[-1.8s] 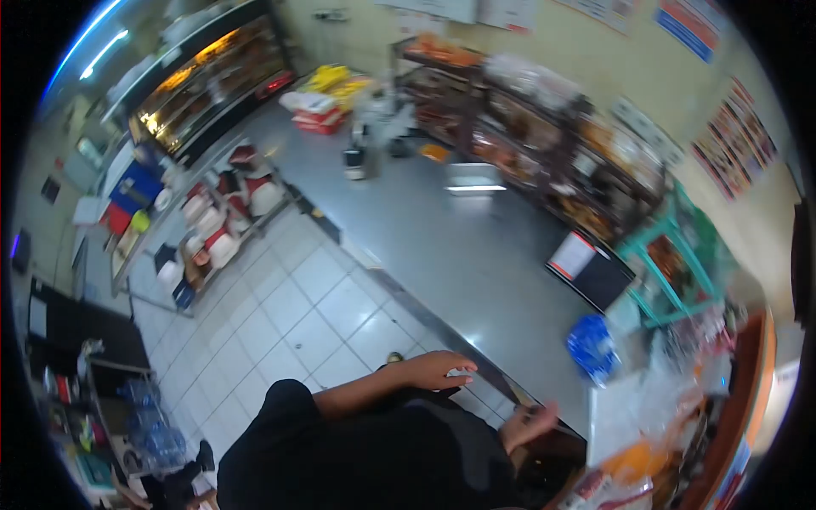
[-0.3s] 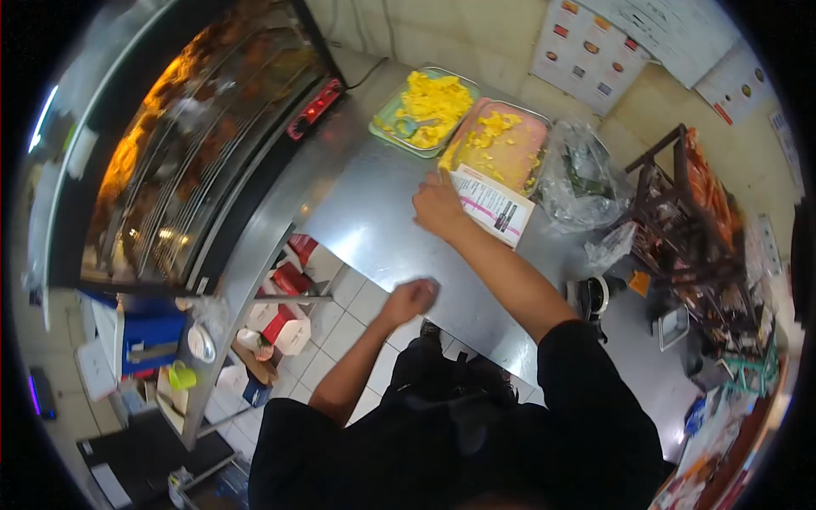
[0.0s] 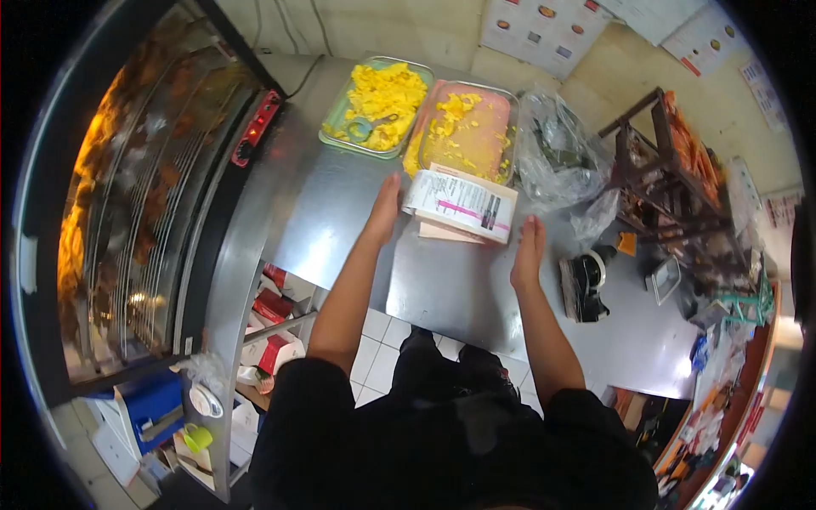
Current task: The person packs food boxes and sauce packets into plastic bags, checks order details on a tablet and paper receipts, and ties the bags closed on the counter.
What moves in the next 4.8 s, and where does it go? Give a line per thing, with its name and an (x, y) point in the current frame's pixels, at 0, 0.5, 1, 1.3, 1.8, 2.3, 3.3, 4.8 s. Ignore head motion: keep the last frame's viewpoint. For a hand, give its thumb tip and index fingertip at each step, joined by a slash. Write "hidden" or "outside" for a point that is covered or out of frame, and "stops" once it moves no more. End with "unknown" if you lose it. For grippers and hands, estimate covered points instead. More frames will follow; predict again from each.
red and cream food box with receipt attached: (462, 204) (509, 344) (645, 371) (678, 355) (689, 351) stops
red and cream food box with logo: (451, 231) (503, 313) (619, 377) (657, 364) (675, 349) stops
clear plastic carrier bag: (707, 381) (707, 381) (707, 381) (707, 381) (707, 381) (709, 384) (721, 402) (659, 481)
left hand: (395, 180)/(406, 180) (461, 319)/(465, 309) (631, 350)/(633, 350) (661, 369)/(657, 355) (671, 403)/(667, 402) (699, 410)/(697, 406) (734, 363)/(726, 365) (625, 508)/outside
right hand: (524, 219)/(524, 216) (538, 360)/(536, 336) (657, 387)/(653, 373) (696, 366)/(694, 360) (703, 388)/(705, 386) (702, 392)/(703, 391) (705, 436)/(712, 432) (680, 465)/(681, 462)

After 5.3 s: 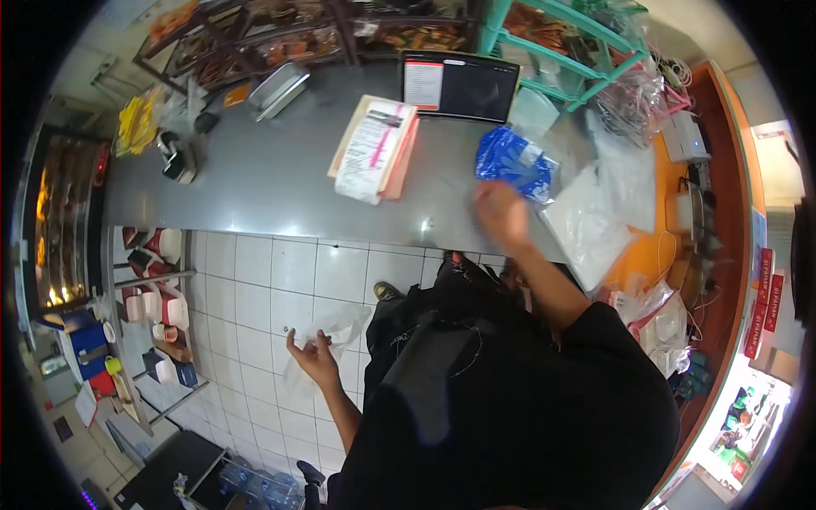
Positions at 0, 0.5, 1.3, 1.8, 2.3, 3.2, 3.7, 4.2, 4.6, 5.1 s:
red and cream food box with receipt attached: (372, 147) (372, 147) (372, 147) (372, 147) (372, 147) (372, 147) (372, 147) (372, 147) (372, 147) (322, 138)
clear plastic carrier bag: (325, 342) (421, 262) (473, 207) (462, 215) (451, 222) (399, 252) (344, 318) (335, 360) (309, 380) (298, 345)
left hand: (320, 333)/(299, 329) (425, 255)/(429, 244) (533, 167)/(532, 170) (516, 168)/(519, 179) (517, 180)/(515, 180) (388, 249)/(389, 244) (387, 302)/(383, 297) (278, 420)/(288, 365) (280, 401)/(281, 383) (307, 351)/(306, 344)
right hand: (484, 199)/(483, 191) (564, 135)/(567, 129) (541, 179)/(539, 162) (541, 176)/(542, 173) (536, 178)/(530, 172) (462, 209)/(459, 197) (417, 257)/(393, 195) (323, 349)/(321, 344) (328, 297)/(305, 282) (339, 125)/(301, 127)

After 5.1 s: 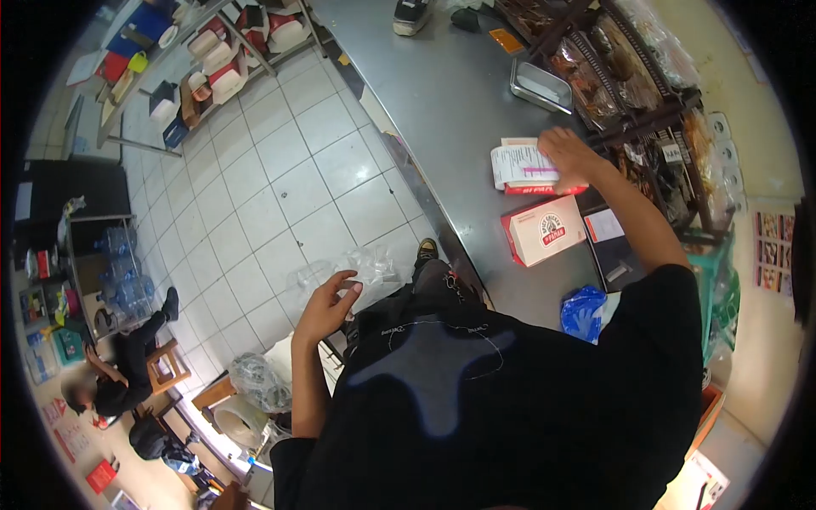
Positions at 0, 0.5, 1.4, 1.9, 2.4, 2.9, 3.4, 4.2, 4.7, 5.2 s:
red and cream food box with receipt attached: (535, 166) (525, 132) (525, 132) (525, 132) (525, 132) (525, 132) (545, 125) (649, 205) (552, 263) (578, 257)
red and cream food box with logo: (544, 229) (533, 222) (264, 193) (305, 190) (427, 142) (508, 231) (573, 225) (573, 225) hidden hidden
clear plastic carrier bag: (357, 274) (377, 262) (280, 234) (320, 250) (442, 178) (543, 289) (590, 258) (531, 206) (586, 265) (598, 270)
left hand: (359, 288)/(355, 275) (347, 263)/(329, 233) (410, 344)/(424, 320) (471, 375)/(489, 370) (416, 237)/(414, 225) (552, 359)/(568, 330) (540, 250)/(542, 246) (513, 200)/(504, 195) (560, 229)/(569, 222) (579, 211)/(595, 179)
right hand: (564, 186)/(546, 150) (547, 246)/(521, 208) (236, 226)/(280, 156) (280, 218)/(319, 157) (413, 167)/(496, 147) (503, 235)/(511, 205) (581, 162)/(572, 128) (594, 258)/(652, 186) (514, 262)/(532, 219) (626, 334)/(637, 325)

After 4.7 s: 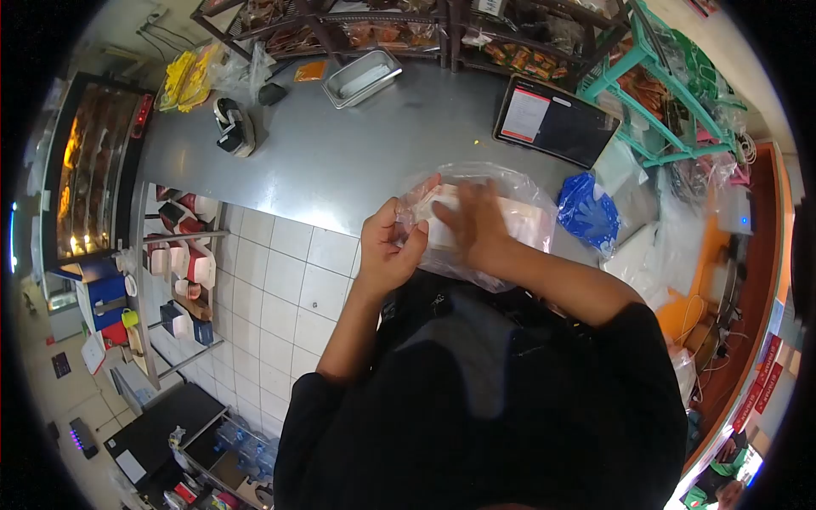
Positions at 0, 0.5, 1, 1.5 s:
left hand: (423, 223)/(426, 209) (403, 210)/(394, 162) (543, 266)/(550, 251) (468, 233)/(489, 204)
right hand: (458, 248)/(438, 202) (592, 241)/(597, 220) (511, 248)/(530, 203) (528, 251)/(531, 223)

